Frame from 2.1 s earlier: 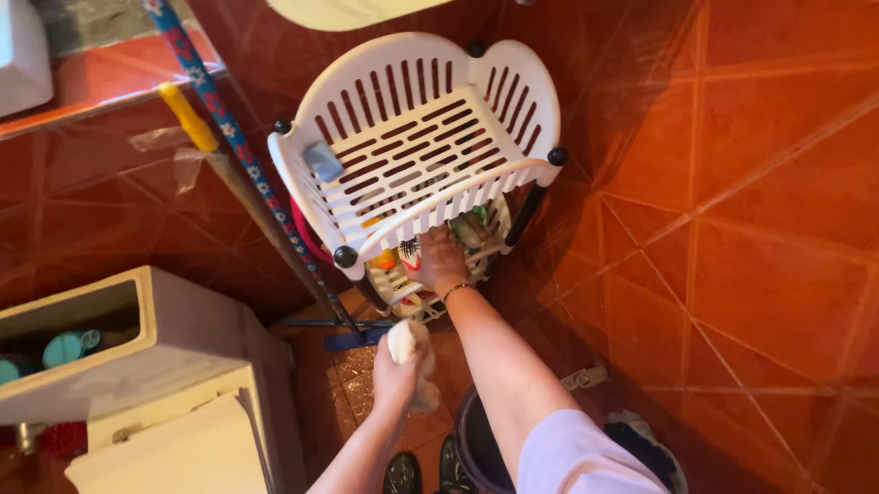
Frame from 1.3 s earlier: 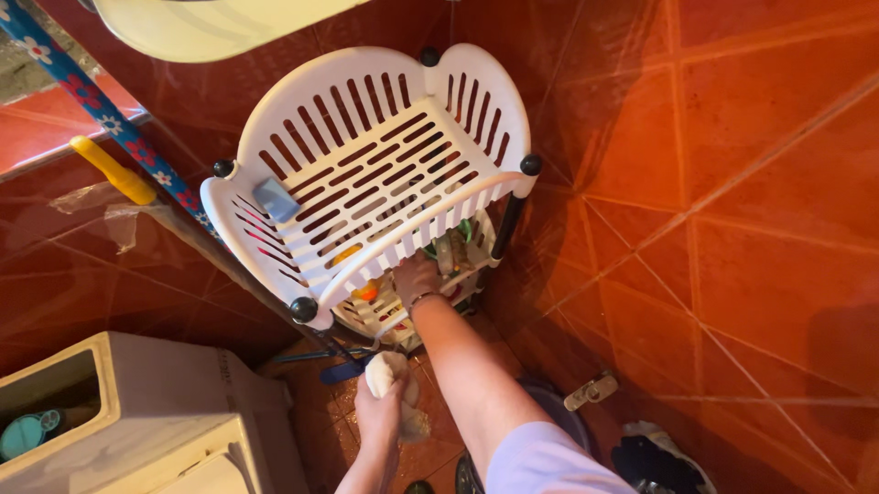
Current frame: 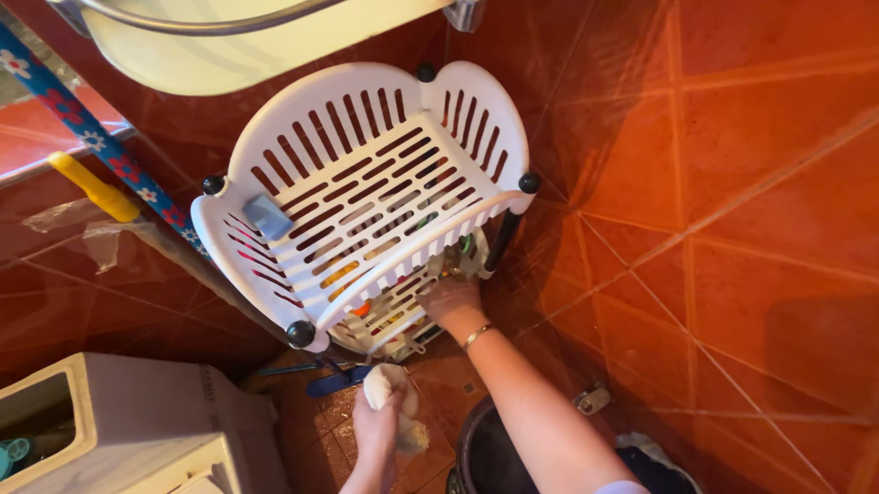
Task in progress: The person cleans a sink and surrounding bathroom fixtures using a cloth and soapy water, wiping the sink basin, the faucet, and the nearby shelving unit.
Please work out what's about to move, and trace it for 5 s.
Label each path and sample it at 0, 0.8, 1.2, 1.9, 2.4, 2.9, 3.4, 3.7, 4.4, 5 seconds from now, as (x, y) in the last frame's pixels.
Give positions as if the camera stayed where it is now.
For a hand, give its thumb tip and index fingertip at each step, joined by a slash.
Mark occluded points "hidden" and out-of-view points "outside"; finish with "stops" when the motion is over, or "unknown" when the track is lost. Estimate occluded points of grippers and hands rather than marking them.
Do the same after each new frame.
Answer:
cream cleaning cloth: (393, 401) (419, 395) (423, 391) (510, 448) outside outside outside outside outside outside
left hand: (400, 389)/(386, 377) (429, 386)/(413, 373) (430, 367)/(427, 360) (487, 405)/(485, 385) (466, 441)/(469, 403) (431, 413)/(440, 407) outside outside outside (261, 461)/(284, 425)
right hand: (422, 297)/(428, 299) (456, 289)/(458, 273) (448, 396)/(455, 362) (536, 450)/(483, 422) outside/(474, 453) unknown

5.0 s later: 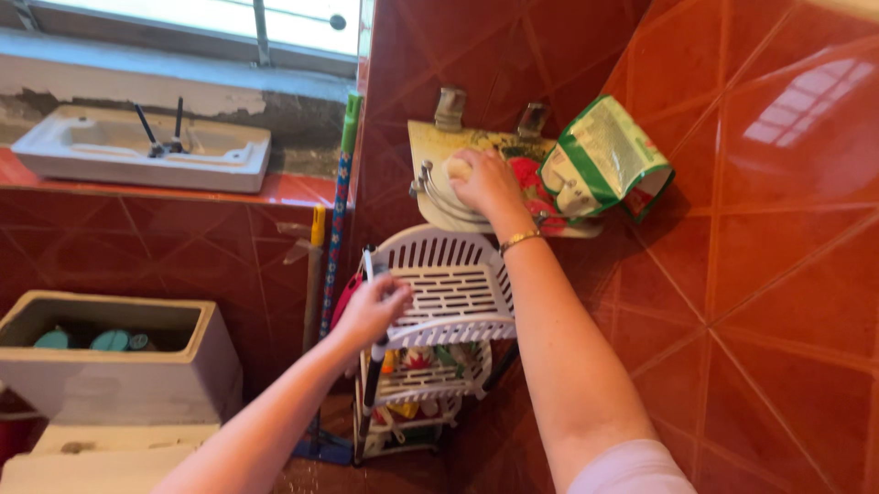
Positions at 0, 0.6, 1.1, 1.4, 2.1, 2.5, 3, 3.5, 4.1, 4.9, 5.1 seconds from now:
cream cleaning cloth: (456, 172) (443, 157) (446, 154) (445, 172) (442, 179) (471, 164) (473, 149) (462, 162) (435, 142) (418, 145) (398, 102)
left hand: (409, 289)/(410, 292) (454, 201)/(443, 166) (451, 207)/(442, 166) (454, 222)/(440, 182) (456, 224)/(437, 198) (453, 230)/(445, 184) (459, 234)/(445, 179) (423, 222)/(427, 164) (319, 251)/(323, 244) (333, 228)/(330, 231) (331, 230)/(327, 235)
right hand: (454, 182)/(456, 157) (442, 168)/(439, 147) (441, 168)/(440, 141) (437, 184)/(436, 153) (447, 193)/(446, 166) (470, 184)/(474, 154) (470, 150)/(483, 129) (462, 178)/(452, 152) (438, 164)/(429, 137) (424, 161)/(417, 139) (398, 129)/(401, 95)

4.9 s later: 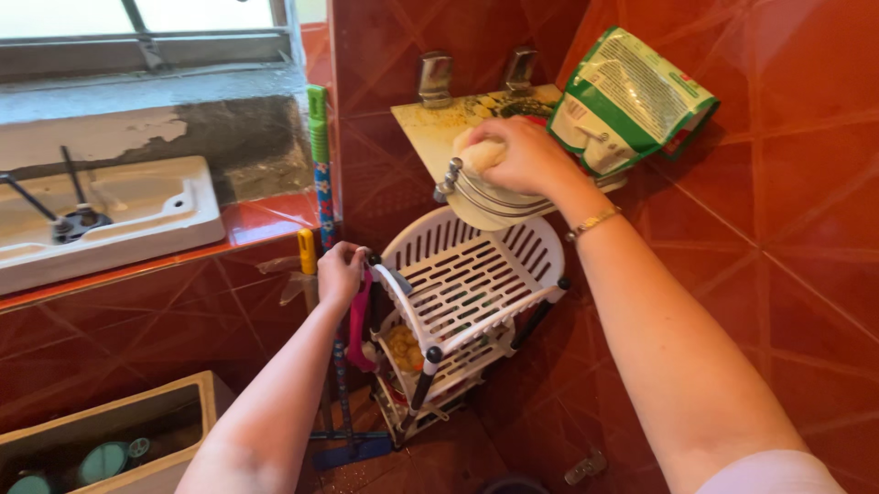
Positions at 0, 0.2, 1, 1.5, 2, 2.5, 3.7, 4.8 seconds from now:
cream cleaning cloth: (479, 152) (474, 112) (374, 262) (401, 318) (445, 315) (542, 292) (108, 217) (144, 148)
left hand: (362, 249)/(359, 252) (360, 251)/(356, 256) (347, 257)/(352, 259) (359, 254)/(353, 255) (348, 262)/(355, 256) (350, 271)/(349, 257) (120, 228)/(132, 209) (90, 151)/(113, 176)
right hand: (489, 174)/(476, 144) (475, 150)/(479, 103) (375, 265)/(370, 255) (414, 346)/(395, 323) (447, 340)/(437, 320) (540, 302)/(548, 280) (137, 256)/(123, 189) (132, 172)/(155, 122)

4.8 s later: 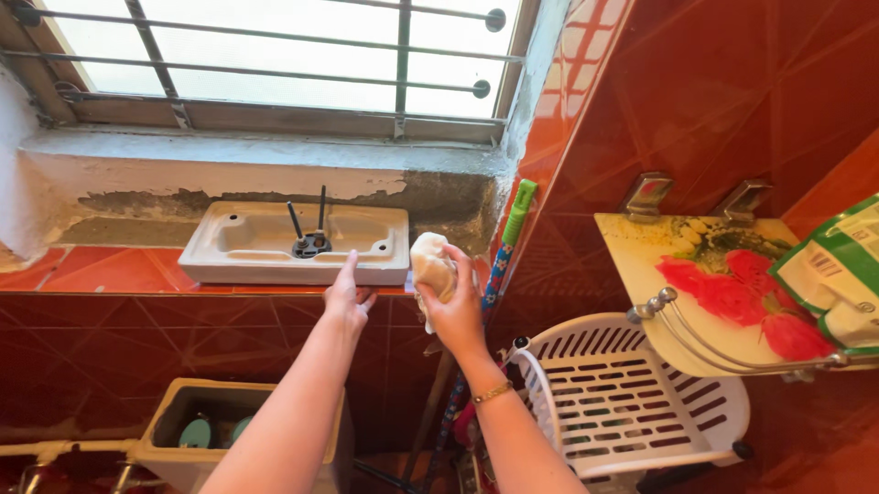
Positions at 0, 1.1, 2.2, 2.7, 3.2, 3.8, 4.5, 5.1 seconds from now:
cream cleaning cloth: (433, 266) (420, 250) (430, 275) (422, 275) (417, 284) (351, 306) (195, 286) (152, 286)
white ceramic toilet tank lid: (299, 244) (321, 237) (318, 263) (301, 257) (249, 252) (156, 305) outside outside
left hand: (354, 254)/(354, 272) (353, 248)/(350, 254) (337, 292)/(345, 283) (311, 281)/(326, 263) (268, 289)/(278, 273) (201, 349)/(203, 326) (36, 409)/(34, 383) (27, 405)/(27, 381)
right hand: (418, 284)/(447, 247) (417, 268)/(432, 235) (429, 298)/(431, 262) (411, 283)/(415, 265) (397, 296)/(412, 271) (295, 330)/(297, 296) (179, 312)/(173, 291) (134, 312)/(137, 285)

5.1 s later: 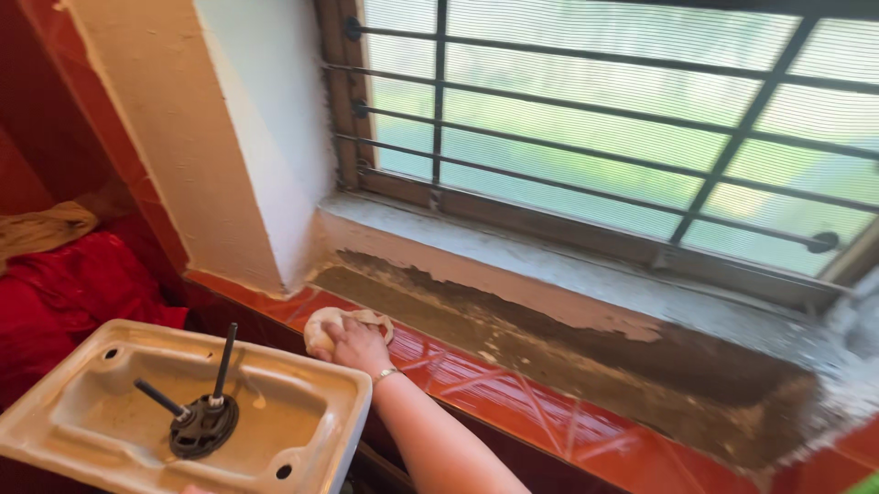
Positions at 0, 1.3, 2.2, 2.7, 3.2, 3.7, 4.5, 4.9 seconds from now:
cream cleaning cloth: (338, 329) (587, 405) (605, 412) (608, 425) (634, 427) (690, 424) (753, 493) outside
white ceramic toilet tank lid: (190, 419) hidden (620, 258) (664, 334) (590, 363) outside stops
left hand: (215, 434)/(222, 404) (420, 323)/(422, 304) (456, 315)/(458, 321) (459, 327)/(465, 340) (453, 336)/(452, 356) (458, 359)/(437, 417) outside outside
right hand: (317, 353)/(326, 325) (564, 427)/(580, 394) (576, 435)/(593, 403) (581, 448)/(597, 410) (593, 432)/(621, 409) (676, 426)/(698, 413) (776, 447)/(795, 464) (837, 481)/(832, 492)

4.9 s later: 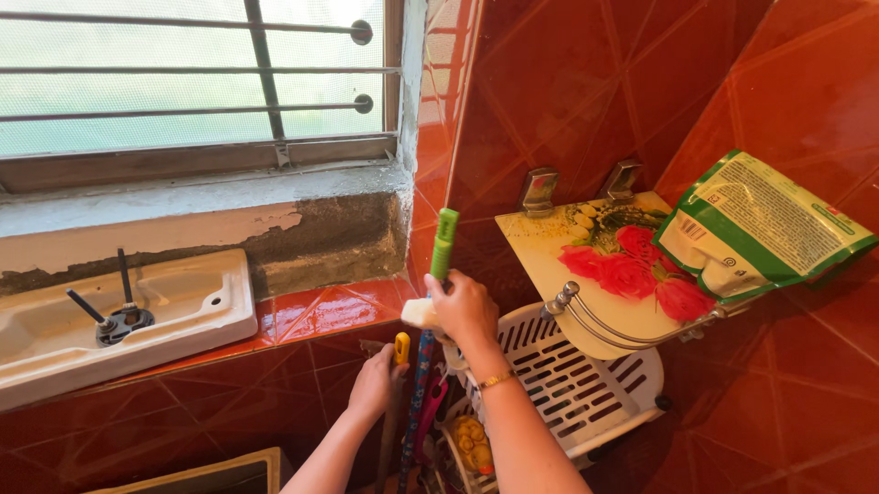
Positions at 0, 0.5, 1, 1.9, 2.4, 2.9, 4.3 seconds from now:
cream cleaning cloth: (423, 314) (445, 311) (458, 315) (439, 373) (441, 387) (565, 422) outside
blue floral floor wiper with green grip: (422, 368) (439, 365) (446, 370) (413, 338) stops
floor wiper with yellow grip: (391, 419) (395, 415) (413, 422) (386, 398) (386, 398) (386, 398) hidden
left hand: (406, 366)/(394, 358) (424, 343)/(413, 334) (448, 340)/(438, 326) (401, 364)/(406, 353) (413, 375)/(419, 364) (490, 459)/(487, 435) outside
right hand: (426, 279)/(436, 285) (456, 276)/(470, 294) (472, 281)/(488, 296) (441, 348)/(450, 355) (440, 426)/(441, 368) (557, 455)/(571, 411) outside

